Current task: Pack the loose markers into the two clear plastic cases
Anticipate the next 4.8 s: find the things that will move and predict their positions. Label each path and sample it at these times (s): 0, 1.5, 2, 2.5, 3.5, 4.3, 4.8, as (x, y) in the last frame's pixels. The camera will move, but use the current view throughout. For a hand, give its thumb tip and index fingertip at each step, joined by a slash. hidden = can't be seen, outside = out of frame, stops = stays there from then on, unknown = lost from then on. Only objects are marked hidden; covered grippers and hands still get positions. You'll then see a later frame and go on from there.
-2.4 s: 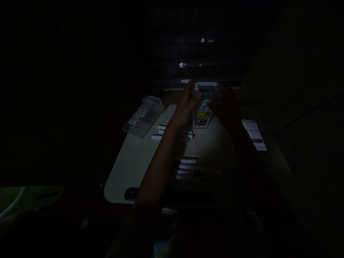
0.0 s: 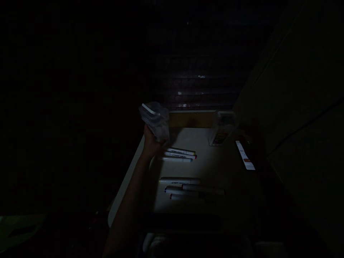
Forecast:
clear plastic case with white handle: (156, 122) (174, 126) (173, 127) (173, 127) (181, 128) (181, 132) (183, 133)
left hand: (166, 140)/(149, 120) (183, 147)/(171, 128) unknown

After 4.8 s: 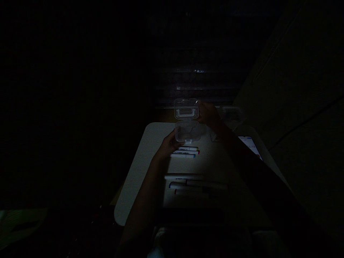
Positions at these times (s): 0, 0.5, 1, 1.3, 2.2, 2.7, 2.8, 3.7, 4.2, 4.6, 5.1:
clear plastic case with white handle: (187, 129) (183, 127) (180, 127) (179, 126) (179, 127) (182, 128) (181, 129) (183, 132) stops
white marker with yellow cap: (184, 148) (184, 148) (184, 148) (185, 148) (208, 140) (216, 123) (211, 126) (189, 139) stops
left hand: (185, 144)/(180, 127) (182, 142)/(176, 126) (181, 141)/(174, 124) (180, 141)/(174, 125) (180, 141)/(173, 124) (182, 142)/(177, 128) stops

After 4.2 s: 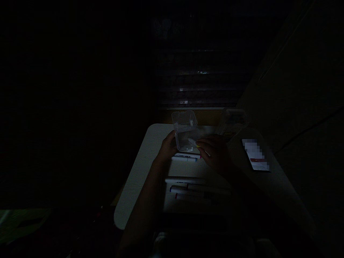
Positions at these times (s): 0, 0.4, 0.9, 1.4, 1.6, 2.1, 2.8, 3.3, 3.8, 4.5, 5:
white marker with pinkish red cap: (186, 155) (186, 155) (186, 155) (186, 155) (186, 155) (187, 155) (197, 150) (220, 153) hidden (192, 146) (191, 144)
right hand: (200, 147)/(195, 146) (201, 147)/(198, 147) (204, 167)/(199, 165) (203, 161)/(199, 157) (202, 156)/(199, 153) (199, 157)/(197, 155) (209, 147)/(206, 145) (237, 144)/(233, 133) (227, 147)/(224, 137) (199, 152)/(193, 149) (195, 150)/(191, 147)

